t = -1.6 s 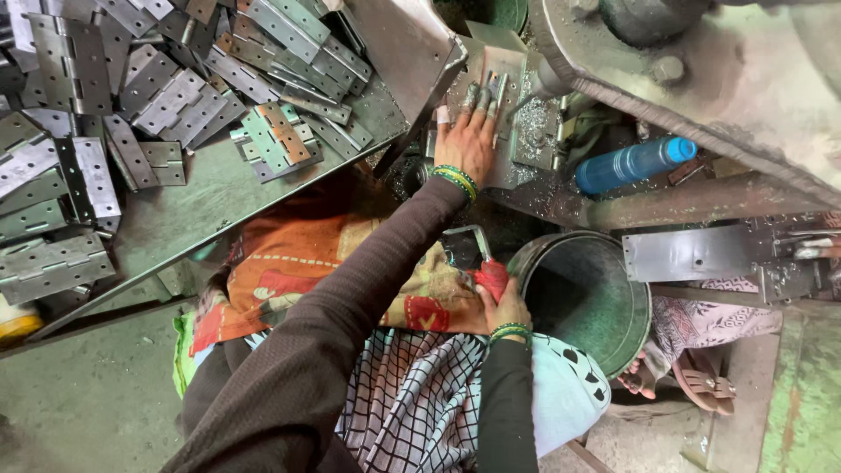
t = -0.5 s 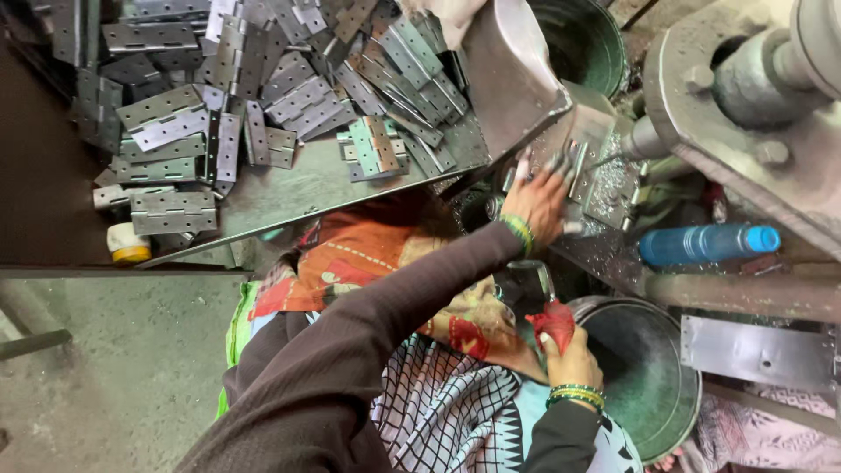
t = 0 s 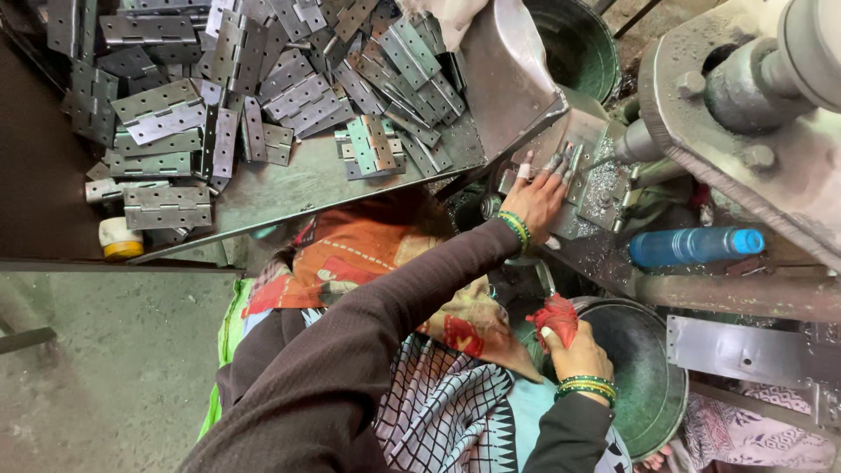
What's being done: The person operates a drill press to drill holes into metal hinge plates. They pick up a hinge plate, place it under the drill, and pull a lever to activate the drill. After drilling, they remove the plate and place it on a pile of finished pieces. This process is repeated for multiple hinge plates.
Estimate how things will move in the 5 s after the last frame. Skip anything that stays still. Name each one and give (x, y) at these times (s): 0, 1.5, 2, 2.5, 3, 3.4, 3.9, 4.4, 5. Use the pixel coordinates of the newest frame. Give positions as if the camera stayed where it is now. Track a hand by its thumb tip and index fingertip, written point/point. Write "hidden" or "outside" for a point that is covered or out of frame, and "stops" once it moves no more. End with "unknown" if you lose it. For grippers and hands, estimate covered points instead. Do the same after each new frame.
metal lever with red-wrapped handle: (556, 314) (549, 317) (557, 313) (531, 319) (528, 319) (546, 316) (555, 315) (534, 318) (532, 315)
steel hinge plate: (572, 163) (560, 182) (563, 197) (561, 184) (567, 172) (571, 158) (576, 151) (574, 147) hidden
left hand: (550, 237)/(560, 182) (554, 218)/(552, 180) (541, 232)/(552, 194) (549, 218)/(556, 192) (548, 208)/(554, 192) (552, 184)/(561, 160) (556, 186)/(567, 161) (540, 200)/(552, 182) (501, 221)/(526, 193)
right hand: (545, 331)/(573, 329) (537, 328)/(566, 325) (547, 323)/(574, 326) (516, 331)/(550, 324) (510, 328)/(541, 326) (533, 328)/(564, 332) (544, 330)/(574, 336) (517, 330)/(546, 331) (513, 326)/(544, 324)

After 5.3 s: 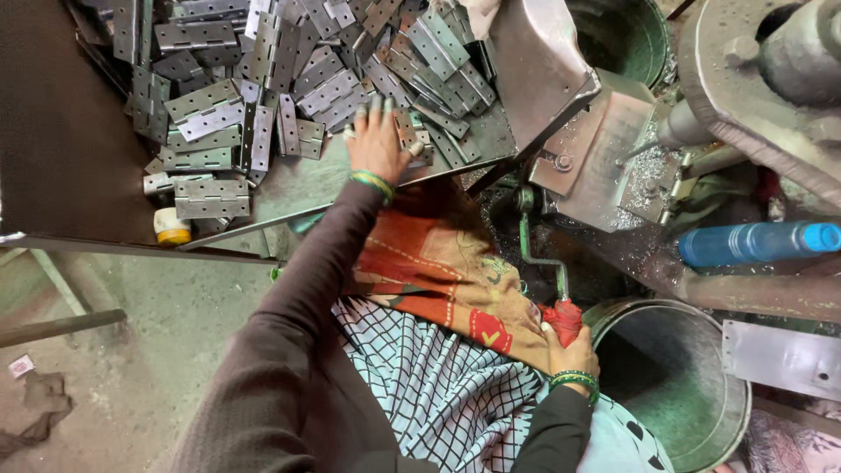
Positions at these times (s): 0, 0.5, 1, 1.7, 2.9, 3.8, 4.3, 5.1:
steel hinge plate: (398, 133) (389, 125) (393, 128) (587, 193) (597, 176) (599, 176) (607, 163) (612, 147)
left hand: (415, 147)/(392, 99) (405, 145)/(391, 127) (422, 169)/(414, 147) (589, 248)/(609, 191) (586, 213)/(593, 175) (583, 210)/(594, 178) (591, 197)/(594, 171) (593, 175)/(601, 151)
right hand: (544, 327)/(580, 328) (541, 327)/(578, 326) (542, 328)/(577, 329) (545, 331)/(576, 329) (555, 325)/(589, 327) (549, 328)/(586, 329) (546, 326)/(583, 328) (565, 323)/(593, 330)

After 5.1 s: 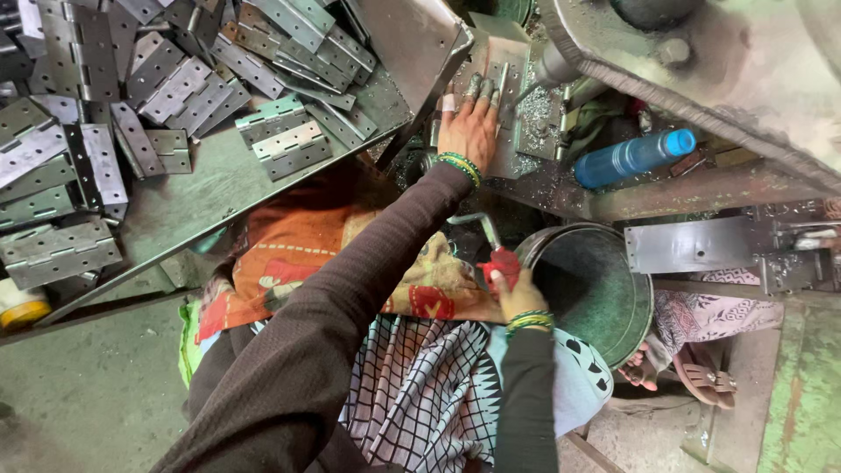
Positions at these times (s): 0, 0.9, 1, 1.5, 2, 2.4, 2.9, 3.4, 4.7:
steel hinge plate: (499, 92) (504, 83) (506, 80) (504, 81) (504, 81) (500, 78) (494, 159) (508, 136) (493, 129)
left hand: (489, 123)/(491, 97) (497, 115)/(496, 93) (496, 110)/(497, 84) (493, 112)/(496, 94) (492, 107)/(497, 88) (496, 109)/(496, 81) (489, 196)/(490, 150) (505, 158)/(508, 127) (485, 161)/(489, 129)
right hand: (497, 268)/(522, 267) (502, 274)/(532, 273) (486, 274)/(517, 272) (507, 273)/(536, 270) (507, 274)/(534, 275) (481, 286)/(507, 281) (499, 276)/(527, 277) (482, 284)/(506, 281) (501, 276)/(529, 273)

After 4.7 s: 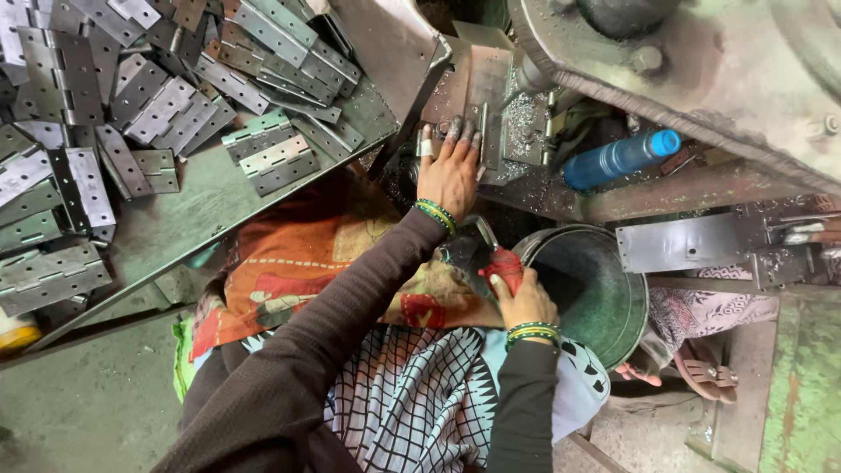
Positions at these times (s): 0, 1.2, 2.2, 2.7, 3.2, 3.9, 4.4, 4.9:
metal lever with red-wrapped handle: (503, 264) (509, 262) (488, 271) stops
steel hinge plate: (481, 135) (485, 103) (491, 85) (465, 85) hidden hidden hidden hidden
left hand: (474, 168)/(476, 135) (479, 139)/(477, 116) (483, 137)/(483, 111) (482, 135)/(483, 99) (288, 170)/(251, 122) (283, 177)/(269, 147) (274, 174)/(246, 127) (287, 181)/(265, 152)
right hand: (496, 280)/(524, 276) (499, 281)/(529, 274) (479, 289)/(504, 280) stops

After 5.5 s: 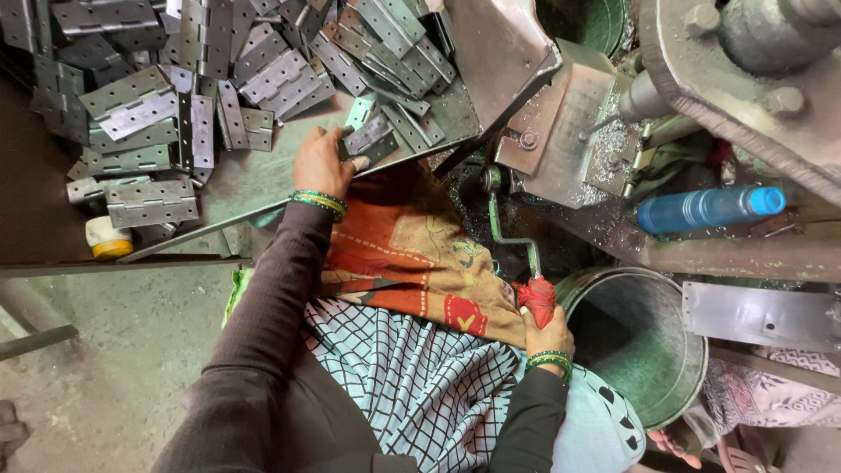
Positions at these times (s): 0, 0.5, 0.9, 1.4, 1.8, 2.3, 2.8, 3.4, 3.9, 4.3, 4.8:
metal lever with red-wrapped handle: (536, 292) (537, 291) (537, 292) (536, 294) (535, 294) (536, 294) (542, 295) (536, 294) (554, 291) (557, 291) (546, 292)
steel hinge plate: (371, 141) (378, 135) (381, 127) (391, 140) (561, 146) (569, 160) (565, 148) (564, 147) (572, 135) (573, 127) (576, 115)
left hand: (356, 163)/(344, 132) (353, 159)/(353, 128) (358, 145)/(357, 120) (393, 153)/(385, 136) (516, 185)/(557, 152) (549, 195)/(553, 157) (549, 186)/(556, 152) (548, 186)/(557, 152) (556, 174)/(562, 145) (554, 168)/(563, 139) (554, 157)/(563, 130)
right hand: (523, 309)/(550, 308) (522, 310)/(551, 305) (522, 311)/(549, 305) (522, 311)/(549, 310) (521, 311)/(549, 311) (520, 310)/(548, 305) (525, 304)/(558, 300) (523, 306)/(555, 303) (539, 301)/(569, 302) (540, 306)/(575, 303) (533, 299)/(564, 297)

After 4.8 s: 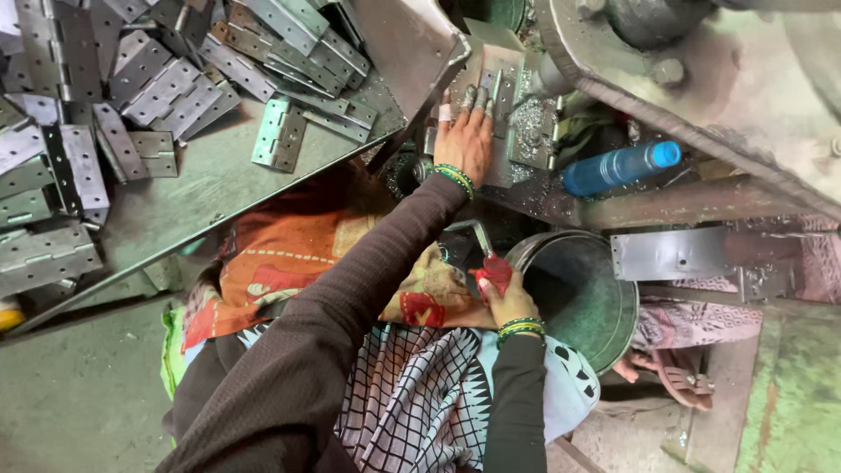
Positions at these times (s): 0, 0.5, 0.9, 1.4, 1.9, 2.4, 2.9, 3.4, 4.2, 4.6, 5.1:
metal lever with red-wrapped handle: (494, 268) (486, 271) (512, 260) (499, 267) (486, 269) (483, 267) (490, 269) (486, 271) (495, 268) (489, 271) (498, 268)
steel hinge plate: (494, 96) (495, 92) (499, 85) (497, 87) (491, 168) (496, 139) (487, 150) (491, 132) (489, 130) (493, 121) (492, 117)
left hand: (481, 138)/(484, 110) (482, 139)/(486, 110) (489, 125)/(492, 99) (491, 119)/(493, 90) (475, 196)/(484, 174) (501, 157)/(502, 134) (475, 179)/(477, 145) (489, 173)/(481, 141) (479, 173)/(483, 137) (482, 158)/(488, 126) (482, 159)/(483, 129)
right hand: (484, 277)/(511, 269) (473, 284)/(505, 274) (507, 273)/(532, 271) (488, 291)/(512, 280) (476, 285)/(502, 274) (472, 287)/(501, 278) (478, 288)/(503, 281) (475, 288)/(503, 279) (484, 287)/(513, 278) (476, 283)/(505, 272) (486, 282)/(514, 273)

